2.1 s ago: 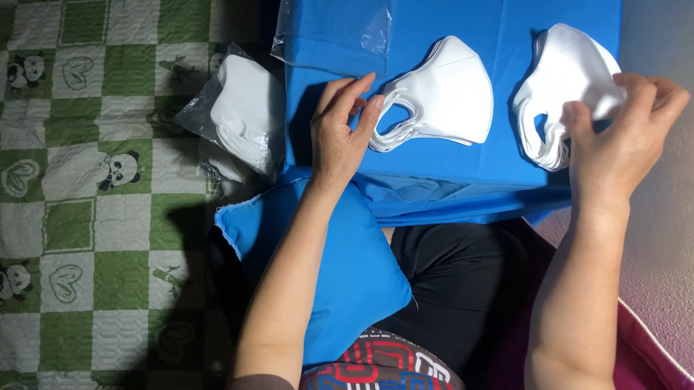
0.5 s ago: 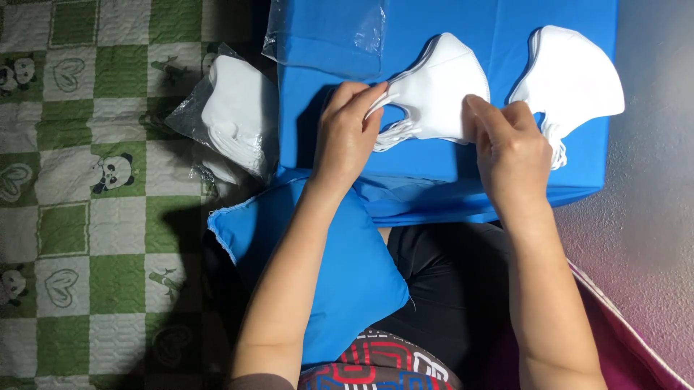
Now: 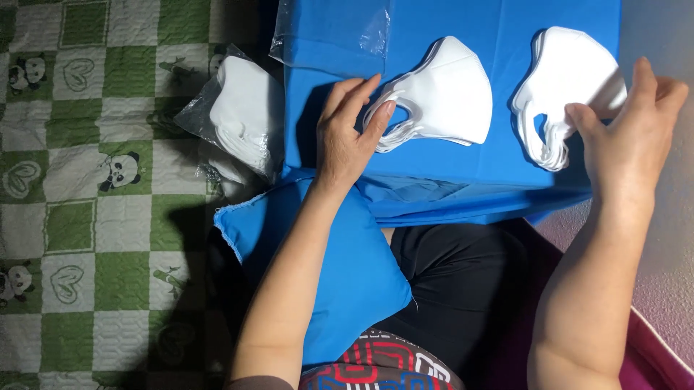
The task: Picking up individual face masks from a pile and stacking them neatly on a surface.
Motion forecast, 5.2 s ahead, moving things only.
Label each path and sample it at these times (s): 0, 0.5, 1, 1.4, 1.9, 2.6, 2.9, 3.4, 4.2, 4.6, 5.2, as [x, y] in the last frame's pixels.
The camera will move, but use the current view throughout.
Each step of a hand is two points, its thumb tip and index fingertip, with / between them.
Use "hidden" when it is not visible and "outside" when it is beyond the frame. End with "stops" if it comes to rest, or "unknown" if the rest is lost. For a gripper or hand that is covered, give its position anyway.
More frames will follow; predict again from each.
white face mask: [571, 76] [572, 73] [586, 73] [484, 82] [452, 88] [447, 90] stops
white face mask: hidden hidden hidden [572, 75] [572, 75] [572, 75] [572, 75] [573, 70] [577, 83] [573, 92] [584, 91]
left hand: [388, 107]/[379, 77] [390, 108]/[379, 79] [387, 103]/[379, 74] [417, 108]/[408, 54] [395, 116]/[395, 74] [389, 105]/[381, 75] [384, 106]/[380, 79] [387, 109]/[381, 82] [385, 105]/[380, 78] [384, 105]/[379, 79] [421, 118]/[409, 75]
right hand: [573, 108]/[647, 62] [603, 102]/[623, 79] [641, 95]/[645, 95] [519, 116]/[543, 76] [499, 121]/[485, 96] [577, 103]/[594, 65] [563, 108]/[639, 63] [559, 111]/[637, 55] [638, 92]/[645, 85] [627, 103]/[631, 71] [648, 110]/[646, 119]

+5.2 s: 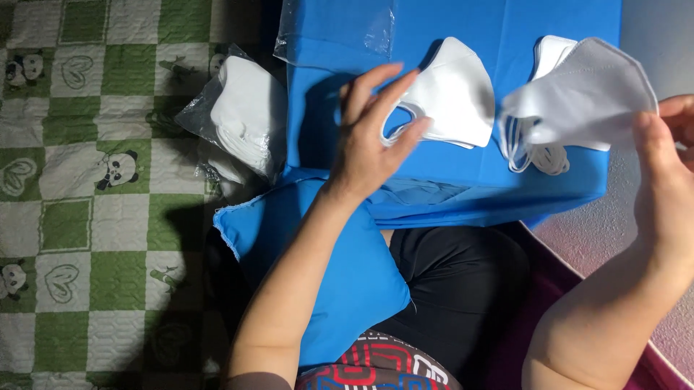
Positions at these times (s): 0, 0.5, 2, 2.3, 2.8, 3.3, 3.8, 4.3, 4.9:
white face mask: [586, 95] [488, 82] [450, 93] [450, 93] hidden hidden hidden hidden hidden
white face mask: hidden [583, 94] [583, 94] [576, 94] [513, 96] [461, 90] stops
left hand: [426, 120]/[414, 77] [400, 96]/[406, 62] [385, 107]/[377, 82] [385, 107]/[377, 82] [442, 130]/[432, 67] [395, 107]/[399, 75] [387, 113]/[393, 85] [390, 106]/[384, 80] [388, 106]/[384, 81]
right hand: [649, 115]/[646, 124] [525, 113]/[539, 75] [581, 131]/[640, 88] [616, 124]/[623, 105] [553, 128]/[579, 84] [508, 120]/[504, 95] [492, 124]/[484, 109] [590, 113]/[658, 64] [593, 116]/[621, 69]

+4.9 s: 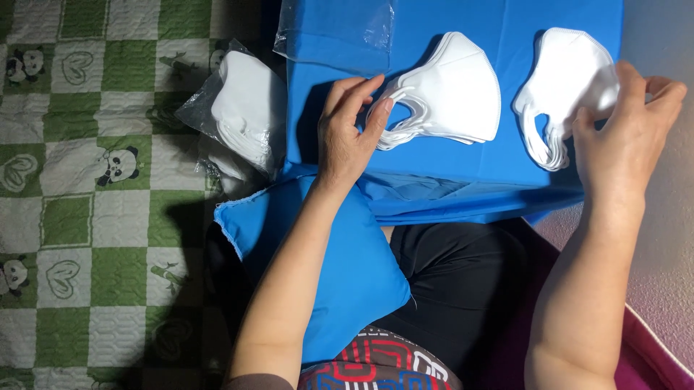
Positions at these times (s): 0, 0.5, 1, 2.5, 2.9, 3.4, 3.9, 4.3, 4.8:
white face mask: [570, 76] [586, 79] [477, 81] [456, 90] [456, 90] [456, 90] hidden hidden hidden
white face mask: hidden hidden [576, 78] [576, 78] [568, 79] [585, 79] [492, 81] [459, 86] [457, 88]
left hand: [387, 104]/[382, 78] [394, 105]/[387, 73] [400, 92]/[402, 56] [385, 100]/[379, 74] [384, 100]/[379, 75] [389, 102]/[382, 70] [417, 99]/[402, 40] [402, 105]/[403, 71] [387, 108]/[392, 77]
right hand: [594, 113]/[621, 66] [642, 108]/[645, 103] [515, 113]/[542, 71] [585, 113]/[641, 56] [588, 110]/[614, 81] [639, 99]/[645, 98] [521, 114]/[552, 73] [503, 117]/[498, 92] [496, 125]/[477, 114]

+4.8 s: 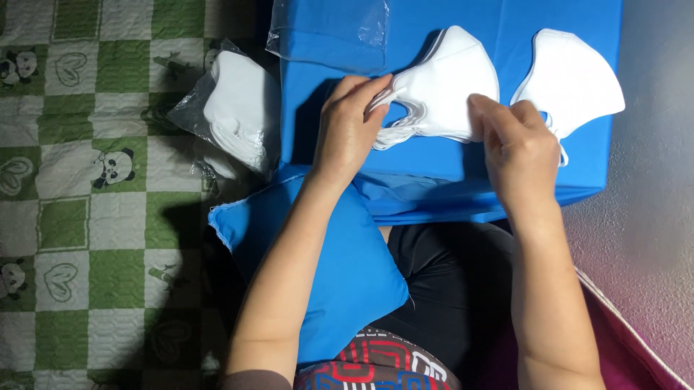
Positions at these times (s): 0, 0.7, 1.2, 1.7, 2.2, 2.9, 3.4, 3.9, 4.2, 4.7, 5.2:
white face mask: [571, 77] [570, 72] [569, 78] [540, 88] [464, 81] [453, 85] [454, 86] [454, 86] [454, 86] hidden hidden
white face mask: hidden hidden hidden hidden [570, 76] [570, 76] [570, 76] [568, 72] [568, 79] [525, 85] [460, 81]
left hand: [382, 106]/[386, 74] [379, 98]/[374, 71] [380, 99]/[373, 71] [472, 139]/[433, 47] [396, 90]/[399, 56] [391, 109]/[387, 72] [378, 100]/[373, 69] [378, 100]/[374, 72] [381, 101]/[373, 72] [457, 131]/[444, 59] [401, 100]/[402, 63]
right hand: [493, 121]/[474, 111] [591, 102]/[640, 56] [607, 102]/[620, 80] [581, 108]/[598, 106] [500, 109]/[519, 73] [494, 106]/[489, 95] [590, 102]/[634, 55] [590, 103]/[629, 53] [610, 101]/[615, 79] [572, 110]/[579, 99] [497, 109]/[509, 76]

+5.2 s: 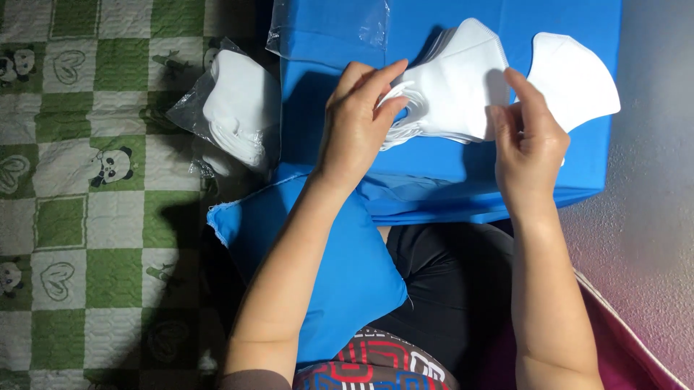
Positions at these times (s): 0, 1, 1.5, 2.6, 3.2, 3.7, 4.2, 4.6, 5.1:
white face mask: [571, 79] [571, 79] [567, 75] [517, 77] [459, 83] [457, 84] [457, 84] [457, 84] hidden
white face mask: hidden hidden hidden hidden [569, 82] [569, 82] [566, 78] [571, 85] [469, 80]
left hand: [402, 99]/[403, 63] [381, 100]/[370, 66] [379, 101]/[373, 69] [412, 90]/[410, 42] [395, 112]/[394, 69] [388, 99]/[373, 63] [383, 99]/[372, 67] [435, 124]/[410, 50] [396, 87]/[395, 50]
right hand: [497, 110]/[509, 76] [589, 105]/[643, 53] [590, 105]/[620, 57] [545, 109]/[579, 65] [492, 116]/[481, 94] [591, 99]/[626, 47] [593, 94]/[614, 63] [627, 102]/[631, 91] [506, 99]/[533, 55]

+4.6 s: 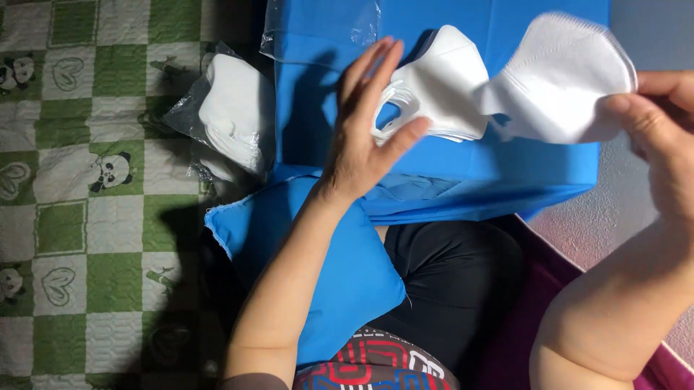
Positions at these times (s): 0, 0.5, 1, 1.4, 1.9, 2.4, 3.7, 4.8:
white face mask: [558, 82] [456, 79] [449, 85] hidden hidden hidden hidden hidden
stack of white face masks: [440, 88] [440, 88] [440, 88] [447, 89] [450, 93] [468, 118] [453, 114] [451, 114]
left hand: [423, 122]/[397, 50] [386, 87]/[383, 51] [412, 83]/[396, 46] [453, 88]/[423, 50] [450, 97]/[425, 55] [456, 147]/[463, 80] [449, 148]/[439, 92] [449, 138]/[444, 94]
right hand: [614, 98]/[618, 87] [495, 98]/[520, 53] [493, 97]/[514, 69] [480, 108]/[504, 77] [481, 116]/[506, 76] [472, 143]/[515, 83] [468, 144]/[483, 80] [479, 140]/[532, 62]

